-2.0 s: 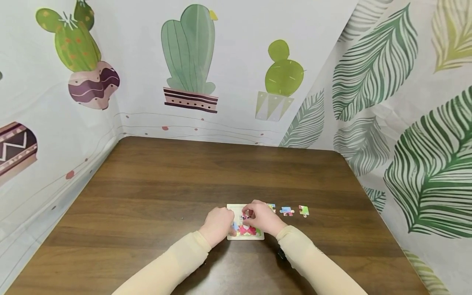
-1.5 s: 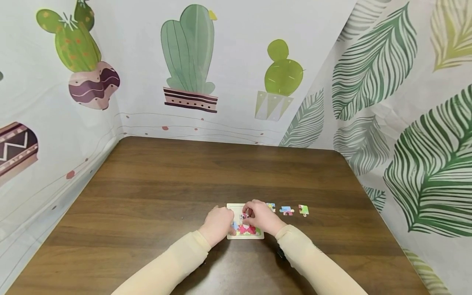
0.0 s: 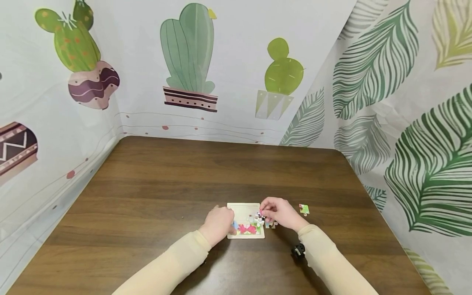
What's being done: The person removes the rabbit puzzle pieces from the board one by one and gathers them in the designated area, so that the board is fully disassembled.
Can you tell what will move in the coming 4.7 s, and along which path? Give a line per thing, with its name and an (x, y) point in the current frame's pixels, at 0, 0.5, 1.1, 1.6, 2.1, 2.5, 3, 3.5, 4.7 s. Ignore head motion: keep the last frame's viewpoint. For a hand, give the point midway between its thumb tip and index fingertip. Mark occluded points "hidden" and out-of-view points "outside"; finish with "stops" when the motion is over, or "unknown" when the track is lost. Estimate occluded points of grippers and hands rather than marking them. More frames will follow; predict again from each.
white and pink rabbit-face puzzle piece: (260, 220) (276, 223) (285, 225) stops
right hand: (262, 213) (278, 218) (286, 219) (287, 218) (276, 217) (260, 217) (254, 221) (255, 222) (265, 216)

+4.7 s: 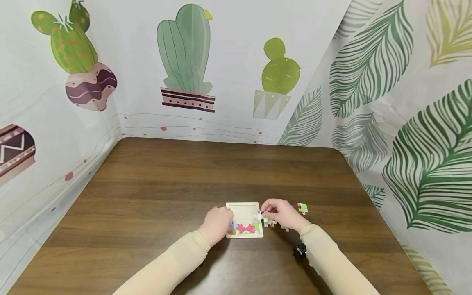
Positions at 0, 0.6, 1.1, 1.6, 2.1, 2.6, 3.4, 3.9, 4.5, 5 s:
white and pale green puzzle piece: (260, 217) (278, 220) (295, 222) (303, 223) stops
right hand: (263, 215) (282, 218) (299, 220) (306, 222) (305, 222) (293, 220) (256, 222) (241, 226) stops

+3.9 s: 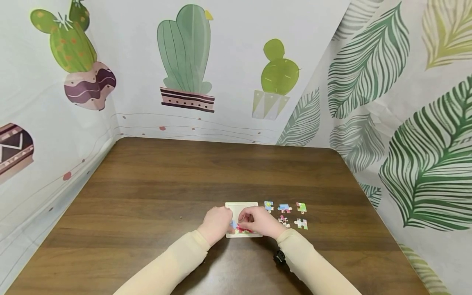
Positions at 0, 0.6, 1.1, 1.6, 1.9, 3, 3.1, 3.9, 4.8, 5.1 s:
blue and yellow corner puzzle piece: (234, 227) (234, 227) (234, 227) (233, 227) (234, 226) (263, 232) (267, 233) (273, 232) stops
right hand: (240, 226) (237, 226) (237, 225) (236, 226) (237, 223) (266, 227) (270, 227) (276, 228) (268, 225) (255, 226)

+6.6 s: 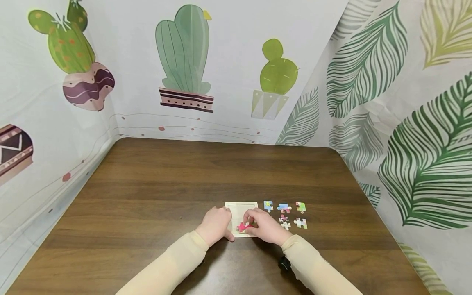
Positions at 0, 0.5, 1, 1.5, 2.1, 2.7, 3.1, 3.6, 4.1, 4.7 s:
mostly red puzzle piece: (243, 227) (246, 226) (265, 228) (281, 231) (289, 234) stops
right hand: (246, 228) (250, 224) (268, 226) (286, 228) (293, 231) (291, 228) (276, 227) (256, 227) stops

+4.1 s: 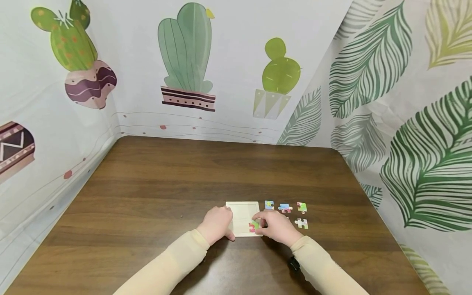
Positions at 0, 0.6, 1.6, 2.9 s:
green and red corner puzzle piece: (254, 227) (253, 227) (262, 225) (315, 234)
right hand: (255, 227) (255, 224) (264, 220) (316, 229)

